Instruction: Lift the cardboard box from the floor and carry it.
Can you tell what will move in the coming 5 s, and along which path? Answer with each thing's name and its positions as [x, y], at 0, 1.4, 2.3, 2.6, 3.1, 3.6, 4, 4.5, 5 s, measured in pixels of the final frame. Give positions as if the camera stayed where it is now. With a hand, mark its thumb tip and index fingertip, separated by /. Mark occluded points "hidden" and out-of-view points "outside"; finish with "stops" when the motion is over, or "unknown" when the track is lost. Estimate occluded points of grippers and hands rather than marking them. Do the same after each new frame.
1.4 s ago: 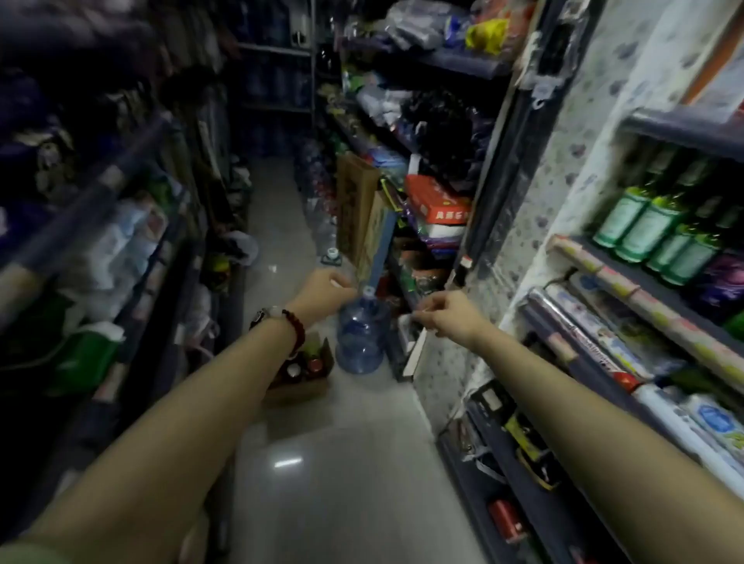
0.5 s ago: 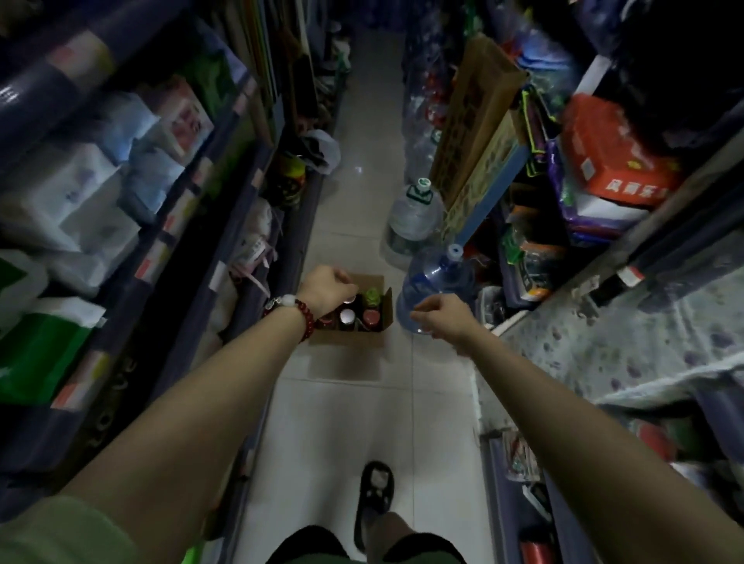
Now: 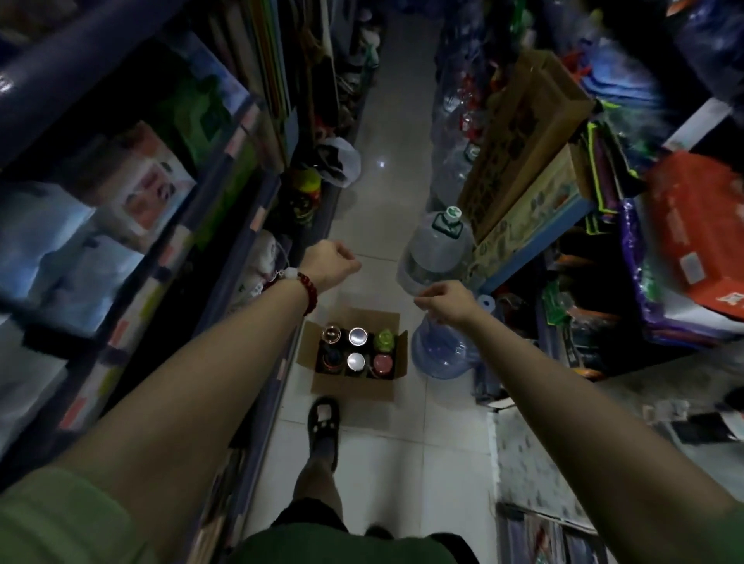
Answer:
open cardboard box: [355, 355] [355, 355] [357, 356] [356, 350] [364, 304] [402, 261] [434, 262] [476, 316] [474, 448]
gold thermos cup: [332, 335] [332, 335] [332, 334] [331, 327] [333, 270] [377, 206] [424, 200] [508, 254] [554, 419]
green plastic water bottle: [385, 341] [385, 341] [384, 340] [385, 333] [401, 281] [453, 239] [489, 259] [526, 353] [497, 532]
clear leaf-print bottle with black and orange lid: [331, 359] [331, 359] [333, 357] [331, 351] [331, 300] [365, 239] [404, 226] [467, 262] [501, 393]
red flask with black strap: [382, 364] [382, 364] [383, 363] [382, 356] [397, 311] [442, 274] [462, 284] [478, 356] [443, 488]
left hand: [359, 262]/[352, 261] [325, 320]/[308, 321] [316, 335]/[316, 341] [316, 327]/[315, 335] [315, 266]/[312, 278] [352, 200]/[347, 216] [405, 196]/[393, 205] [498, 235]/[480, 240] [560, 389]/[544, 378]
right hand: [416, 301]/[418, 303] [394, 339]/[409, 338] [402, 349]/[402, 361] [402, 342]/[404, 356] [422, 295]/[425, 313] [476, 259]/[479, 282] [513, 284]/[508, 303] [527, 389]/[500, 394] [466, 563]/[432, 538]

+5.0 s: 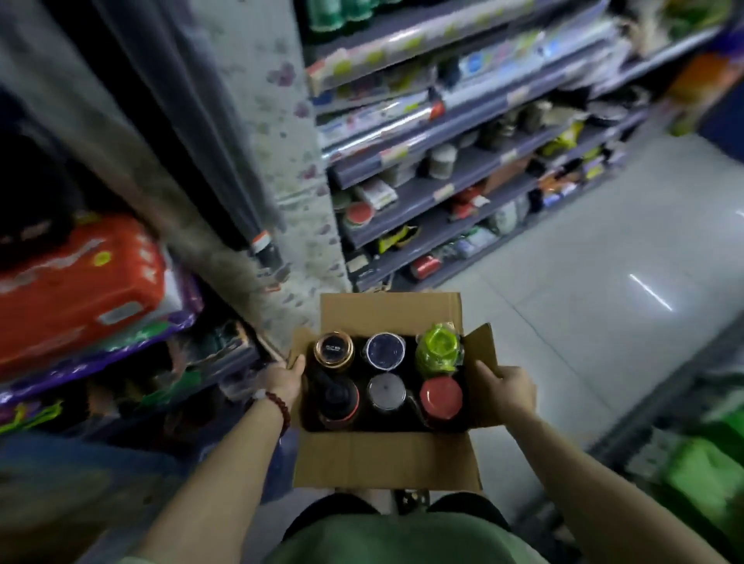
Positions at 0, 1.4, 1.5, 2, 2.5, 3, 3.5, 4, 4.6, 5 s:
open cardboard box: [389, 390] [630, 266] [639, 253] [663, 186] [638, 152] [595, 185] [593, 242] [575, 318] [487, 377] [461, 396]
gold thermos cup: [334, 350] [615, 210] [624, 198] [641, 141] [611, 124] [580, 177] [610, 267] [607, 364] [503, 419] [469, 431]
green plastic water bottle: [438, 349] [701, 264] [707, 249] [721, 175] [653, 126] [570, 157] [532, 219] [511, 301] [441, 365] [424, 383]
clear leaf-print bottle with black and orange lid: [338, 399] [589, 244] [598, 232] [624, 174] [623, 155] [608, 196] [642, 261] [630, 340] [521, 396] [486, 414]
red flask with black strap: [441, 398] [673, 297] [680, 280] [705, 205] [669, 152] [603, 171] [574, 213] [549, 282] [469, 348] [448, 370]
left hand: [303, 355]/[294, 369] [580, 205]/[559, 219] [589, 194]/[566, 209] [606, 144]/[585, 160] [575, 145]/[563, 165] [550, 211]/[540, 234] [600, 310]/[601, 328] [616, 402]/[611, 407] [514, 438]/[518, 438] [478, 449]/[481, 445]
right hand: [477, 360]/[481, 388] outside/[737, 310] outside outside [698, 113]/[707, 130] [607, 130]/[620, 137] [545, 184]/[568, 168] [506, 266]/[526, 244] [438, 337]/[446, 330] [423, 360]/[435, 351]

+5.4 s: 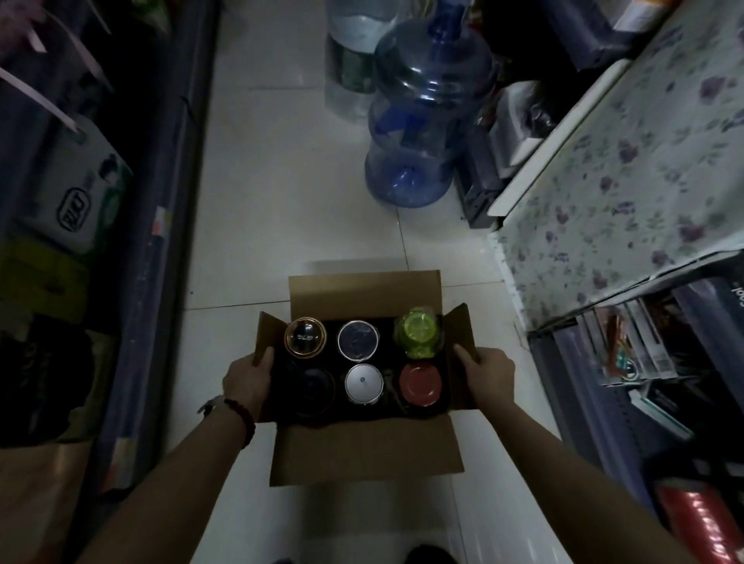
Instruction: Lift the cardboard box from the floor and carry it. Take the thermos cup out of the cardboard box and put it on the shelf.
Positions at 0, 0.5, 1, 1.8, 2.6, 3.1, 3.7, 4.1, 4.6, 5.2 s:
gold thermos cup: [305, 338] [308, 335] [308, 337] [308, 337] [306, 330] [300, 221] hidden hidden hidden hidden
green plastic water bottle: [418, 331] [424, 330] [416, 326] [416, 326] [424, 323] [507, 264] hidden hidden hidden hidden
left hand: [271, 346]/[272, 362] [268, 344]/[265, 353] [270, 334]/[246, 313] [333, 346]/[315, 296] [332, 337]/[306, 300] [341, 235]/[281, 188] unknown
right hand: [456, 345]/[474, 375] [456, 345]/[473, 371] [467, 338]/[485, 324] [390, 330]/[416, 295] [409, 322]/[437, 294] [492, 238]/[538, 202] unknown

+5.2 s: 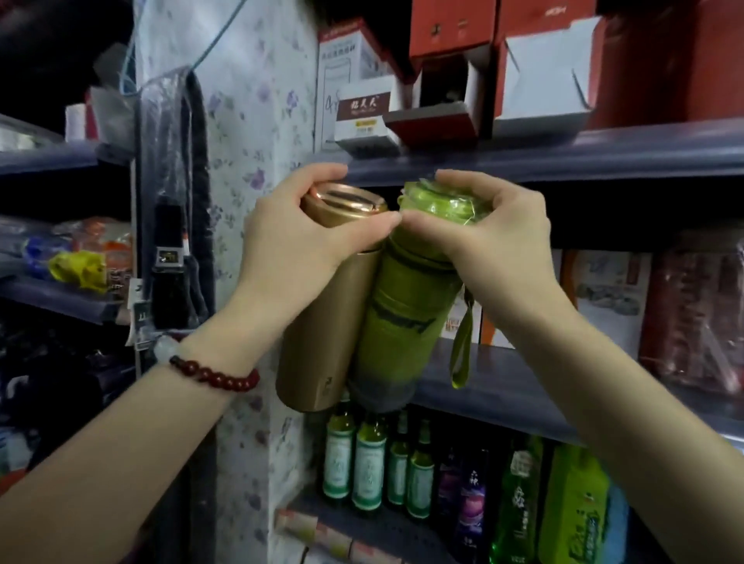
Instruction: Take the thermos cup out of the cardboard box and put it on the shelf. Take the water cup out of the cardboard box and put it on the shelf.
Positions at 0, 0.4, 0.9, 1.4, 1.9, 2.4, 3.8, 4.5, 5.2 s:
gold thermos cup: [329, 300] [392, 251] [419, 271] [415, 273] [416, 280] [385, 282] [344, 275] [341, 286] [341, 286]
green plastic water bottle: [409, 298] [468, 250] [489, 270] [484, 275] [486, 277] [441, 279] [388, 276] [383, 340] [383, 340]
left hand: [396, 215]/[351, 164] [459, 192]/[419, 139] [478, 222]/[442, 171] [470, 228]/[433, 184] [470, 230]/[446, 218] [408, 250]/[386, 234] [352, 328]/[325, 288] outside outside
right hand: [398, 206]/[434, 169] [464, 177]/[506, 131] [486, 202]/[530, 172] [485, 210]/[541, 186] [492, 214]/[518, 222] [421, 239]/[471, 239] [377, 350]/[413, 309] outside outside

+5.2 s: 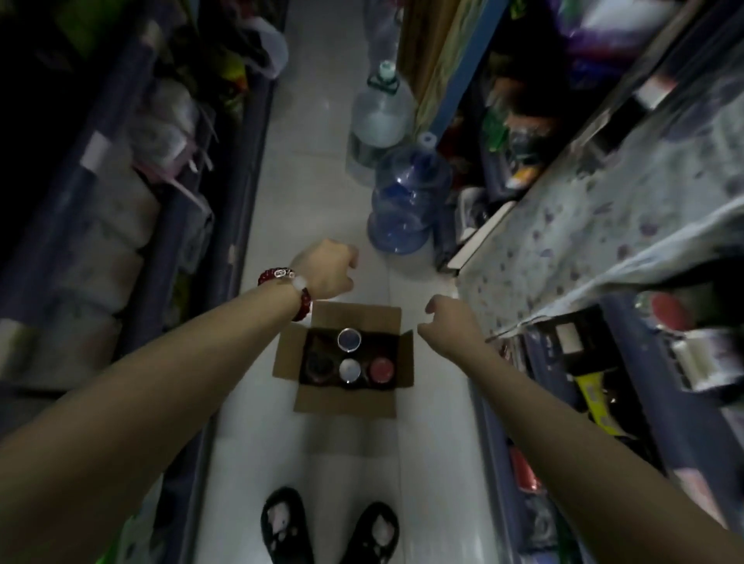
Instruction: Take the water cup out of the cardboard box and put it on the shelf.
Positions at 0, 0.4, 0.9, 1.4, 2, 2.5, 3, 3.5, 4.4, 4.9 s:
clear leaf-print bottle with black and orange lid: [320, 366] [320, 366] [320, 366] [323, 364] [327, 355] [367, 319] [628, 129] hidden hidden hidden
red flask with black strap: [380, 370] [380, 370] [380, 370] [378, 367] [384, 359] [432, 327] [682, 191] hidden hidden hidden
left hand: [349, 277]/[353, 260] [326, 347]/[326, 337] [331, 367]/[315, 340] [335, 360]/[329, 349] [338, 346]/[332, 340] [391, 292]/[378, 280] [706, 55]/[653, 42] unknown
right hand: [424, 321]/[431, 313] [380, 367]/[391, 353] [368, 370]/[389, 353] [364, 368]/[386, 351] [372, 354]/[397, 342] [420, 313]/[453, 295] [685, 127]/outside unknown

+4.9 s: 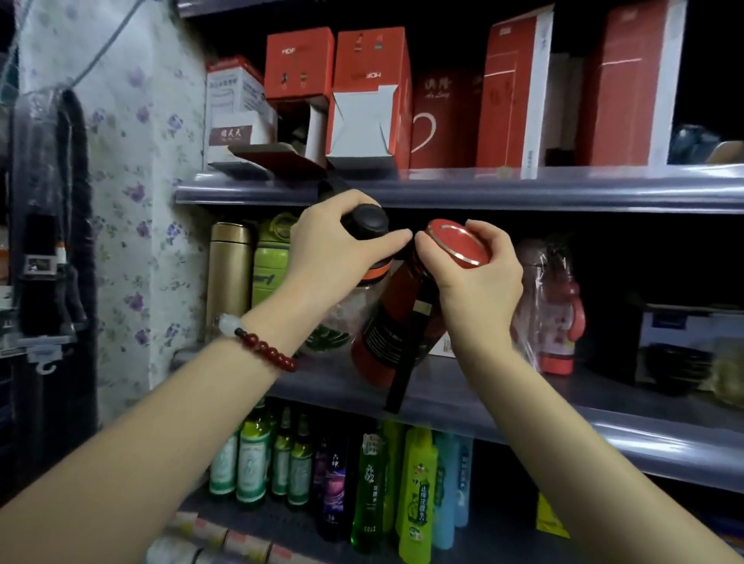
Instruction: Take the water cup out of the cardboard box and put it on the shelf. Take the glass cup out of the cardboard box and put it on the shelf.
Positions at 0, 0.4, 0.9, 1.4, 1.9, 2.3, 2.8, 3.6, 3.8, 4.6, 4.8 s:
clear leaf-print bottle with black and orange lid: [349, 285] [400, 299] [387, 287] [362, 284] [352, 294] [349, 292] [343, 294] [342, 296] [342, 296] hidden hidden
red flask with black strap: [414, 305] [464, 312] [439, 307] [419, 305] [410, 305] [407, 307] [395, 306] [396, 305] [396, 305] hidden hidden
left hand: [412, 228]/[385, 221] [451, 258]/[429, 250] [422, 259]/[414, 230] [391, 253]/[379, 216] [380, 251]/[353, 228] [374, 304]/[343, 247] [364, 324]/[334, 277] [338, 332]/[321, 308] [303, 369]/[295, 350] outside outside
right hand: [420, 234]/[462, 219] [464, 250]/[507, 235] [430, 229]/[480, 232] [406, 230]/[447, 226] [398, 250]/[428, 239] [383, 315]/[426, 266] [373, 317]/[418, 274] [383, 326]/[427, 284] [334, 369]/[348, 331] outside outside

